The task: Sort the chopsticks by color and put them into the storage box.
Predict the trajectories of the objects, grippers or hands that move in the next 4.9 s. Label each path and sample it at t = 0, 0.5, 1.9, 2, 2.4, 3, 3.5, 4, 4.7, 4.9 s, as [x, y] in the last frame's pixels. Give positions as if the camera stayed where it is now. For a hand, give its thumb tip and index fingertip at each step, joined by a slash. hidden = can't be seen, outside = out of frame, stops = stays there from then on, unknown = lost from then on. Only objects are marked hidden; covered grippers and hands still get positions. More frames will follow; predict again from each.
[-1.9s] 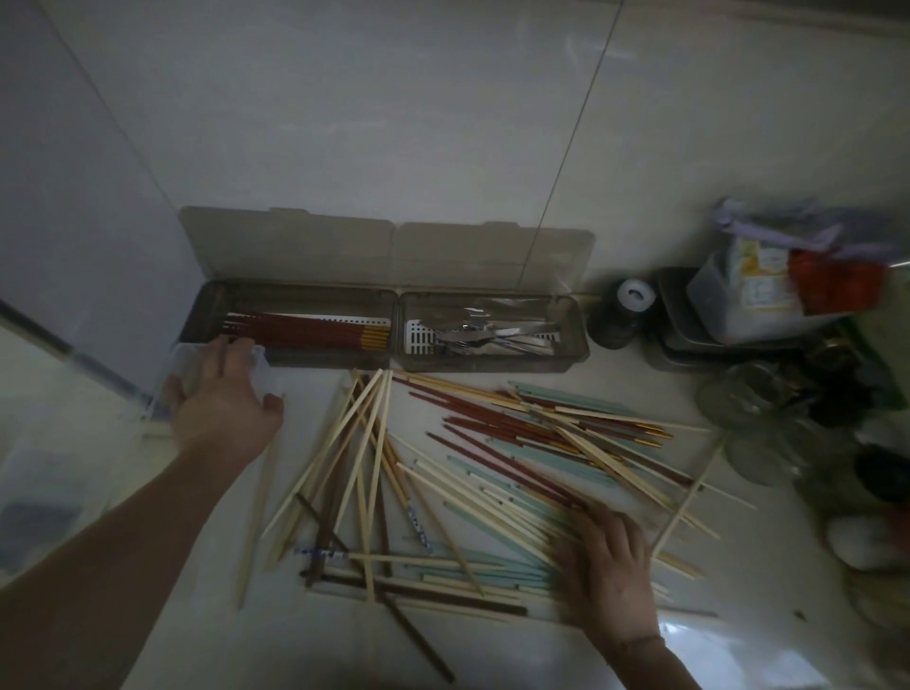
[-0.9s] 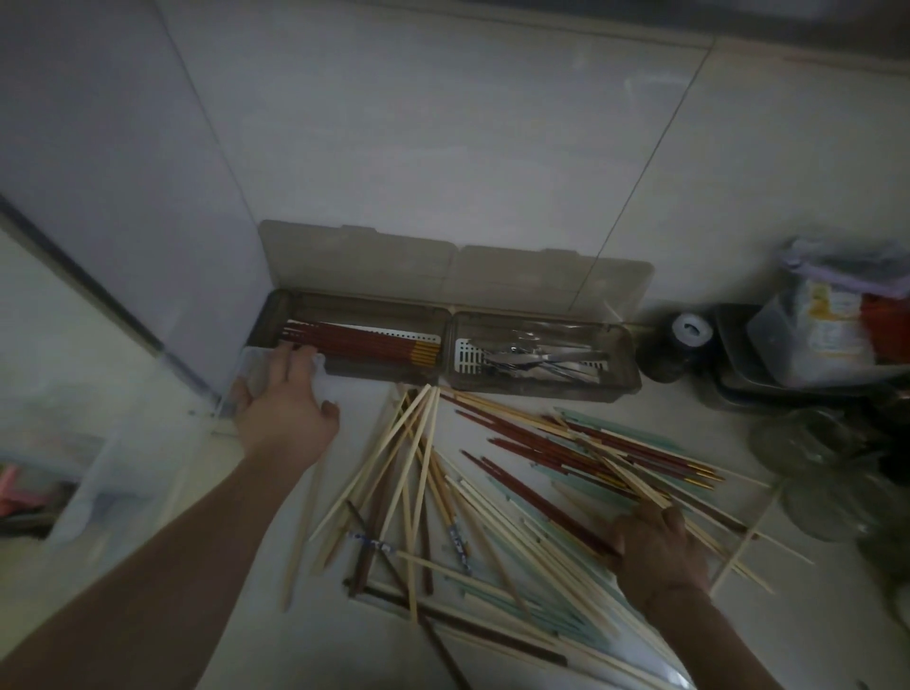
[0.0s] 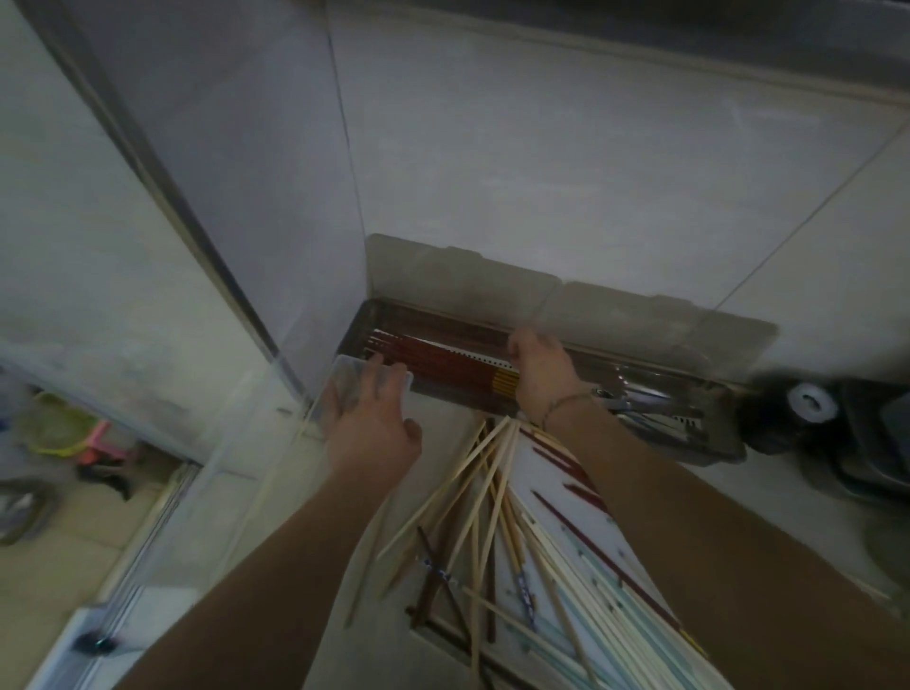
red chopstick with gold end: [614, 569] [614, 569] [467, 357] [448, 359] hidden hidden hidden hidden hidden hidden
red chopstick with gold end: hidden hidden hidden hidden hidden [650, 529] [611, 533] [590, 440] [452, 370] hidden
right hand: [525, 385]/[511, 356] [628, 489]/[618, 475] [533, 391]/[518, 361] [513, 395]/[485, 360] [647, 471]/[639, 465] [694, 565]/[679, 551] [662, 596]/[661, 577] [658, 430]/[651, 437] [507, 381]/[501, 379] [583, 396]/[575, 391]

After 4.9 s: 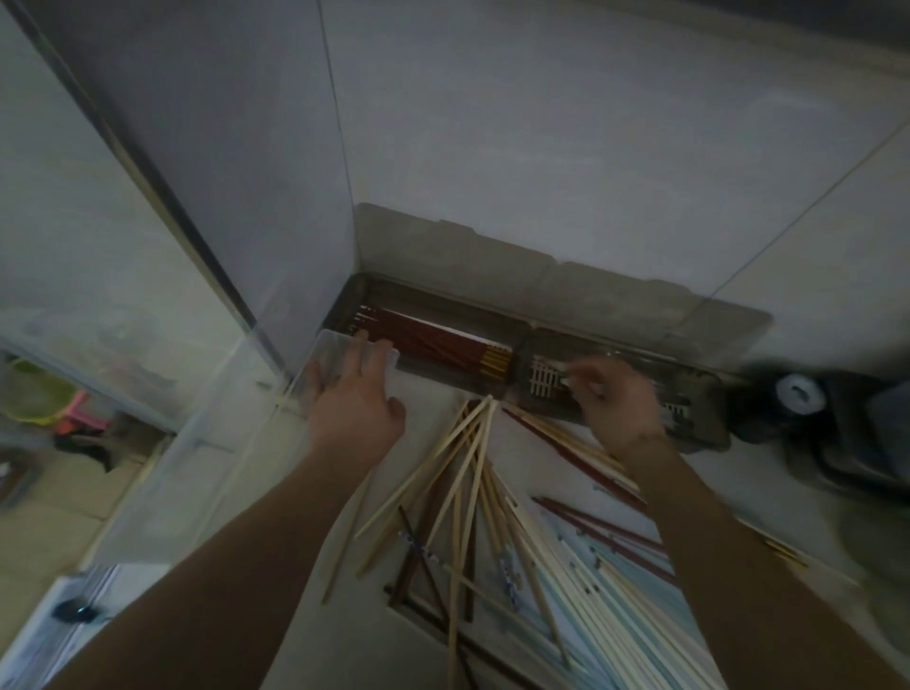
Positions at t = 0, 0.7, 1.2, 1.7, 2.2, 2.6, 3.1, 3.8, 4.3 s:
red chopstick with gold end: [626, 534] [619, 506] [428, 338] [451, 358] hidden hidden hidden hidden hidden
red chopstick with gold end: [623, 552] [623, 552] [623, 552] [623, 552] [623, 552] [623, 552] [629, 567] [524, 405] [417, 322]
right hand: [572, 380]/[564, 375] [623, 513]/[618, 511] [481, 376]/[453, 339] [584, 412]/[563, 399] [493, 424]/[512, 372] [589, 496]/[581, 487] [629, 570]/[612, 550] [533, 410]/[517, 382] [483, 358]/[457, 337]

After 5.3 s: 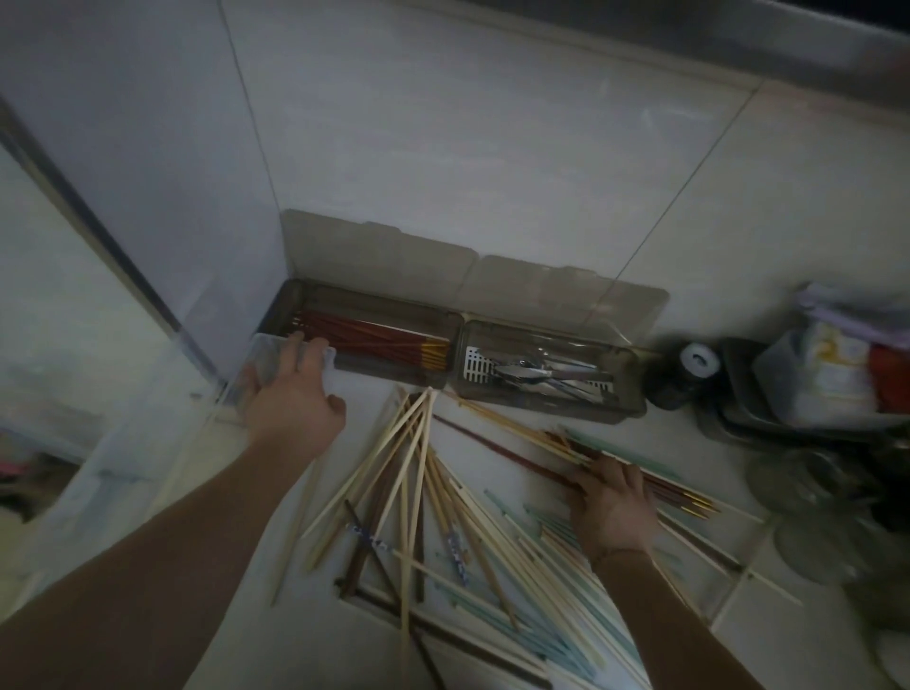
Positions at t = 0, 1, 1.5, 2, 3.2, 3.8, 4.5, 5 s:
red chopstick with gold end: [547, 448] [365, 325] hidden hidden hidden hidden hidden hidden
red chopstick with gold end: [518, 458] [496, 463] [499, 464] [524, 448] hidden hidden hidden hidden
dark brown chopstick: hidden hidden hidden hidden hidden [598, 538] [588, 516] [395, 324]
right hand: [575, 503]/[575, 492] [400, 359]/[376, 328] [506, 461]/[501, 455] [523, 456]/[521, 452] [625, 447]/[619, 440] [561, 566]/[559, 529] [635, 532]/[623, 523] [459, 365]/[444, 330]

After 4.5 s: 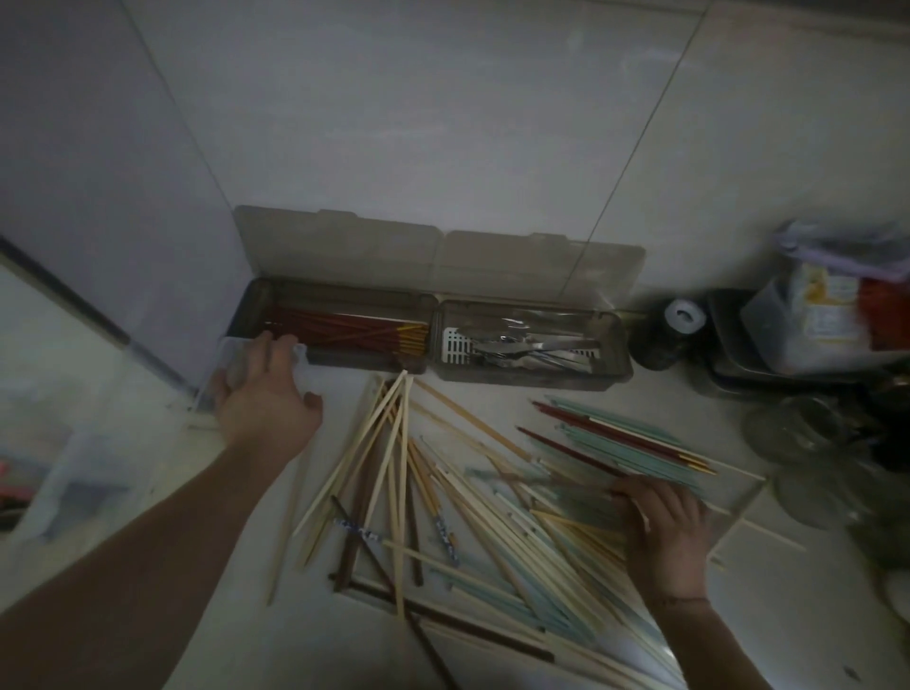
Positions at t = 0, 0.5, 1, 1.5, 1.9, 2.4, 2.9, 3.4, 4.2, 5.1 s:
dark brown chopstick: [576, 488] [361, 314] [350, 341] [350, 341] [350, 341] [350, 341] [350, 341] [357, 340] [471, 529] [449, 535]
mint green chopstick: [547, 481] hidden hidden hidden [602, 466] [479, 370] [481, 419] [483, 466] stops
right hand: [626, 498]/[615, 490] [434, 348]/[415, 313] [459, 352]/[445, 348] [664, 492]/[665, 490] [638, 492]/[643, 496] [520, 379]/[520, 383] [502, 443]/[507, 452] [400, 332]/[397, 329] [533, 581]/[535, 570] [633, 480]/[632, 481]

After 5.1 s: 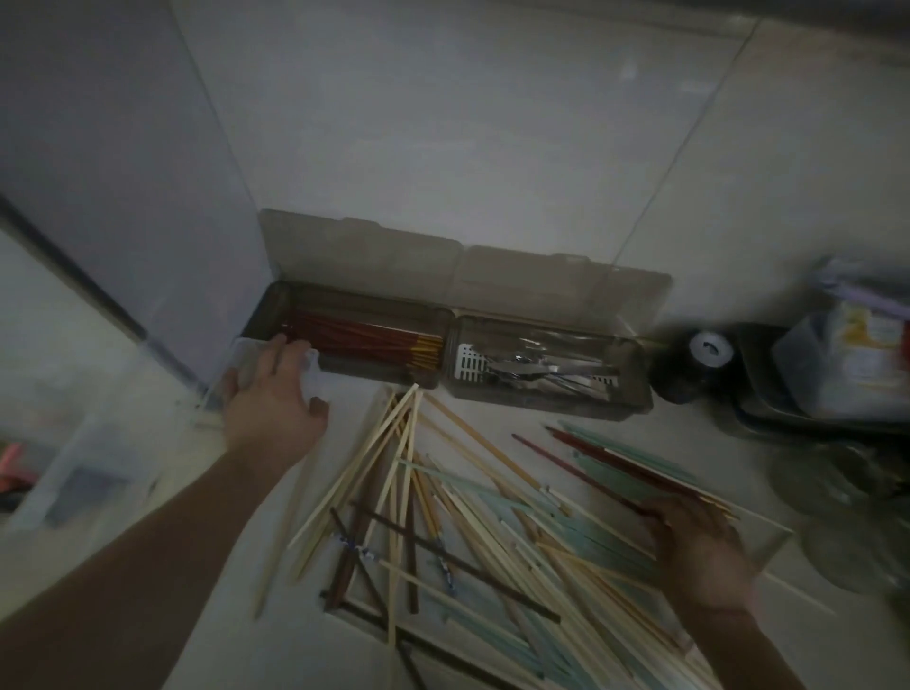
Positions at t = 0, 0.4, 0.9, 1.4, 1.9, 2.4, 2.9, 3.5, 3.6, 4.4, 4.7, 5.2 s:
red chopstick with gold end: [594, 482] [372, 331] hidden hidden hidden hidden hidden hidden hidden hidden hidden hidden
red chopstick with gold end: [636, 471] [636, 471] [636, 471] [635, 472] [638, 492] [494, 316] [363, 331] [352, 328] [348, 327] hidden hidden hidden
red chopstick with gold end: [646, 467] [646, 467] [646, 467] [646, 467] [646, 467] hidden hidden hidden hidden [634, 466] [635, 465] [626, 473]
right hand: [648, 519]/[647, 521] [432, 341]/[424, 337] [569, 449]/[561, 441] [690, 515]/[684, 508] [679, 513]/[674, 502] [516, 372]/[519, 361] [413, 334]/[421, 333] [411, 336]/[390, 312] [409, 341]/[380, 314] [713, 500]/[705, 494] [708, 499]/[697, 495] [694, 512]/[683, 500]

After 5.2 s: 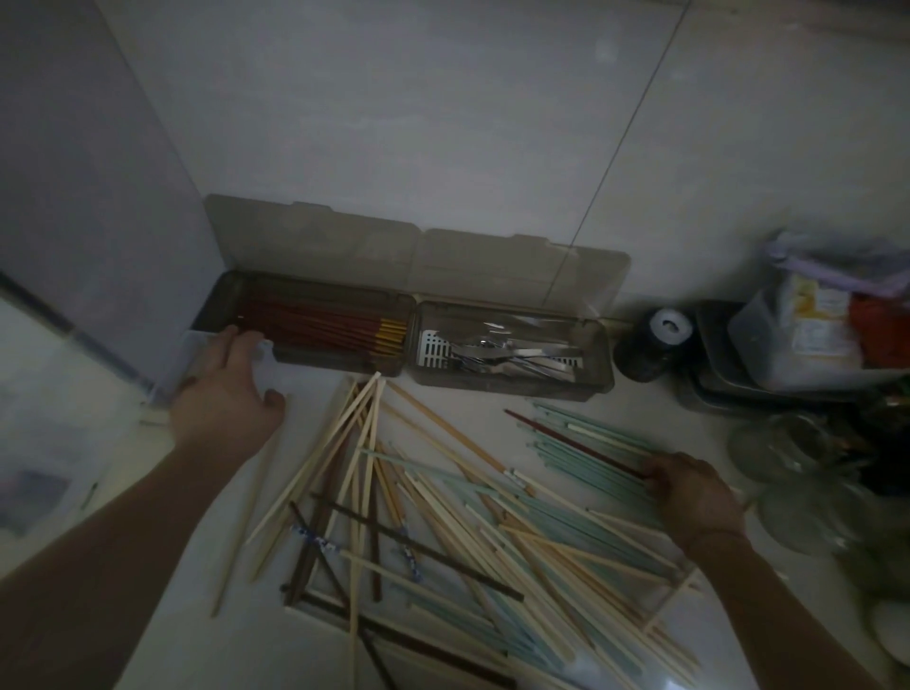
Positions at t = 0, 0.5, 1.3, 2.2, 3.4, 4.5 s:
mint green chopstick: [455, 477] [455, 477] [455, 477] [404, 355] hidden hidden
red chopstick with gold end: [590, 451] [598, 433] [319, 320] hidden hidden hidden
right hand: [656, 486]/[646, 474] [620, 442]/[608, 439] [369, 333]/[361, 332] [425, 352]/[419, 369] [559, 521]/[556, 521] [545, 563]/[550, 568]

